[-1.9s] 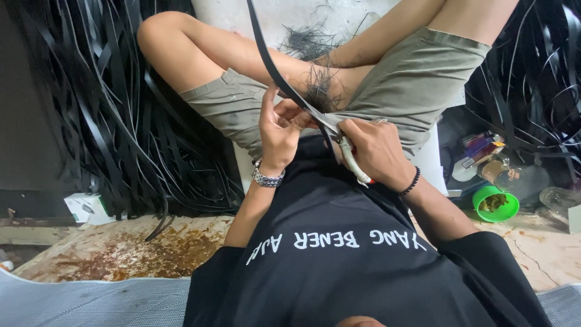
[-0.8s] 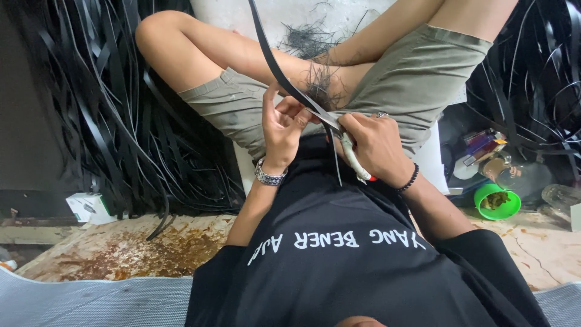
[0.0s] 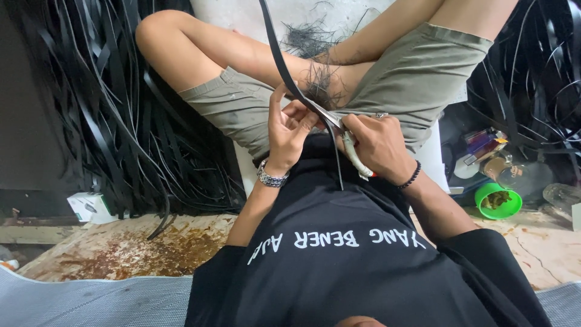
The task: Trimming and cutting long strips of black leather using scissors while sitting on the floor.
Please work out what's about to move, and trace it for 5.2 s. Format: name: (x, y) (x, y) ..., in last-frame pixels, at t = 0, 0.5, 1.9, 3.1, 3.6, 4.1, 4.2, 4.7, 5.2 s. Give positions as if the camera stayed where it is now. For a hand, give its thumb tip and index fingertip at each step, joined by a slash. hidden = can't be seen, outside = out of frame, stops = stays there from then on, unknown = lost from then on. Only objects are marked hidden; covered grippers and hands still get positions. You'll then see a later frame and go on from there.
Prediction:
scissors with white wrapped handle: (344, 133) (343, 128) (340, 128) (338, 119) (351, 110) (353, 123) (361, 125) (356, 128) (362, 119)
left hand: (316, 114)/(290, 81) (320, 116)/(296, 84) (306, 105)/(279, 77) (314, 110)/(288, 79) (305, 95)/(283, 70) (290, 83)/(267, 54) (277, 83)/(251, 52) (290, 90)/(265, 63) (295, 96)/(269, 69)
right hand: (342, 134)/(348, 130) (341, 129)/(348, 126) (334, 129)/(345, 125) (335, 125)/(345, 120) (335, 113)/(343, 107) (342, 131)/(346, 130) (349, 135)/(351, 133) (344, 133)/(346, 128) (351, 127)/(359, 116)

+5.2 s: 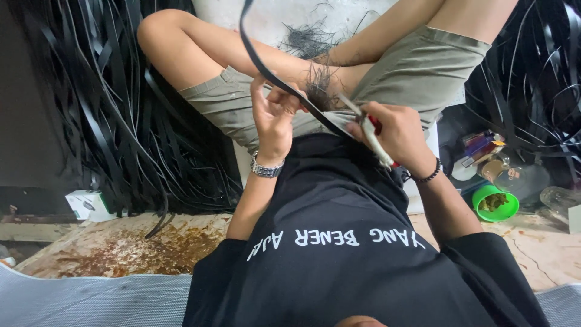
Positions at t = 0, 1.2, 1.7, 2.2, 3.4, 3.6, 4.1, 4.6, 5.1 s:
scissors with white wrapped handle: (363, 120) (341, 125) (349, 117) (349, 128) (338, 121) (336, 121) (339, 118) (343, 117) (343, 130)
long black leather strip: (295, 94) (298, 90) (300, 91) (305, 85) (294, 91) (294, 91) (298, 91) (303, 91) (304, 88)
left hand: (297, 96)/(271, 69) (318, 112)/(296, 83) (319, 111)/(295, 83) (299, 87)/(286, 56) (297, 95)/(274, 71) (301, 99)/(278, 74) (308, 104)/(286, 76) (313, 106)/(291, 76) (293, 83)/(267, 61)
right hand: (352, 128)/(360, 117) (341, 129)/(349, 124) (337, 120)/(348, 120) (341, 131)/(347, 127) (335, 127)/(347, 124) (331, 125)/(344, 119) (332, 121)/(345, 116) (336, 119)/(346, 116) (328, 144)/(338, 136)

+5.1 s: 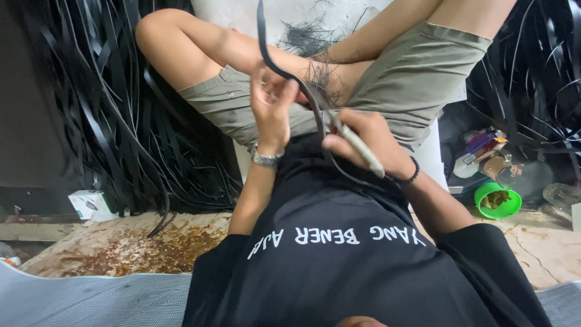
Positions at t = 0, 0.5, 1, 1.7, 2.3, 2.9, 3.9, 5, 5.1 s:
scissors with white wrapped handle: (341, 129) (363, 117) (351, 136) (351, 138) (347, 124) (341, 123) (344, 119) (337, 116) (337, 116)
long black leather strip: (302, 86) (304, 93) (308, 102) (317, 101) (296, 87) (299, 89) (304, 93) (296, 80) (296, 80)
left hand: (291, 82)/(265, 60) (308, 101)/(288, 74) (302, 95)/(292, 73) (315, 102)/(311, 88) (302, 92)/(287, 80) (306, 99)/(287, 78) (316, 108)/(297, 79) (305, 92)/(283, 64) (307, 95)/(285, 67)
right hand: (326, 143)/(336, 135) (349, 126)/(362, 113) (342, 140)/(346, 130) (344, 144)/(347, 135) (335, 133)/(347, 115) (336, 128)/(345, 120) (342, 120)/(348, 120) (336, 124)/(343, 113) (336, 123)/(342, 113)

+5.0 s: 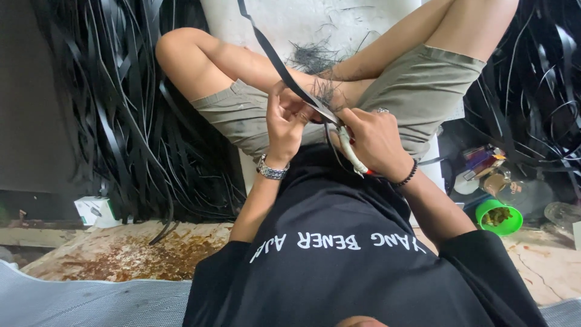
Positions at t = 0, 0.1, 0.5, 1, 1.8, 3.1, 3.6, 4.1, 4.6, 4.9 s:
scissors with white wrapped handle: (340, 128) (340, 128) (340, 130) (350, 124) (357, 138) (349, 128) (358, 124) (344, 129) (343, 130) (354, 127)
long black leather strip: (301, 94) (302, 94) (304, 97) (310, 101) (302, 98) (314, 102) (304, 102) stops
left hand: (310, 105)/(289, 79) (312, 108)/(292, 81) (318, 114)/(300, 88) (322, 118)/(305, 94) (303, 100)/(289, 80) (327, 118)/(314, 86) (300, 99)/(281, 69) (311, 108)/(292, 79) (317, 113)/(299, 83) (311, 111)/(293, 83)
right hand: (339, 135)/(346, 125) (339, 134)/(345, 125) (334, 134)/(346, 128) (335, 129)/(346, 133) (345, 143)/(356, 133) (335, 134)/(346, 137) (347, 128)/(352, 127) (336, 132)/(351, 129) stops

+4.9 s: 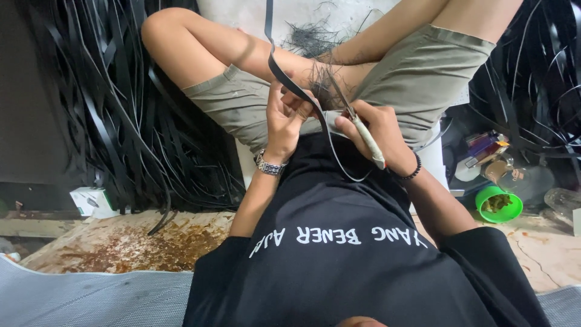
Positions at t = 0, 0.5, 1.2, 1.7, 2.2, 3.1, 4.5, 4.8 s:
scissors with white wrapped handle: (355, 119) (354, 124) (356, 114) (357, 113) (364, 127) (336, 126) (338, 129) (340, 129)
long black leather strip: (303, 95) (301, 91) (327, 101) (324, 101) (308, 89) (316, 110) (295, 96) (298, 97)
left hand: (310, 102)/(291, 72) (297, 92)/(269, 64) (323, 109)/(301, 70) (324, 106)/(318, 87) (304, 97)/(304, 101) (305, 102)/(316, 97) (307, 109)/(275, 76) (311, 111)/(280, 76)
right hand: (338, 123)/(348, 124) (340, 134)/(343, 131) (340, 119)/(342, 124) (340, 117)/(346, 124) (346, 128)/(347, 121) (322, 129)/(330, 130) (332, 131)/(341, 128) (330, 130)/(341, 125)

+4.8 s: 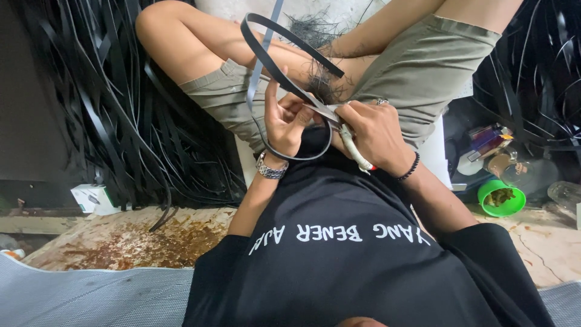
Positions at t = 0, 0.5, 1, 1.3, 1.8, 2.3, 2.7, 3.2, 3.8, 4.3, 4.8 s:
scissors with white wrapped handle: (341, 125) (352, 113) (331, 117) (336, 120) (354, 116) (342, 119) (340, 118) (339, 118) (347, 115) (353, 114) (337, 118)
long black leather strip: (298, 93) (297, 99) (305, 99) (304, 98) (306, 90) (302, 89) (301, 89) (302, 89) (314, 97) (305, 93) (300, 90)
left hand: (311, 106)/(279, 70) (312, 104)/(288, 69) (299, 103)/(298, 76) (299, 89)/(297, 77) (302, 89)/(282, 56) (309, 94)/(286, 58) (314, 101)/(293, 64) (316, 105)/(294, 67) (324, 110)/(306, 72) (295, 88)/(271, 50) (304, 97)/(275, 63)
right hand: (331, 126)/(342, 120) (338, 117)/(349, 118) (321, 123)/(328, 117) (328, 126)/(335, 119) (340, 120)/(352, 108) (339, 123)/(348, 120) (335, 123)/(345, 118) (334, 123)/(342, 114) (331, 117)/(341, 120) (343, 120)/(343, 114) (334, 120)/(342, 118)

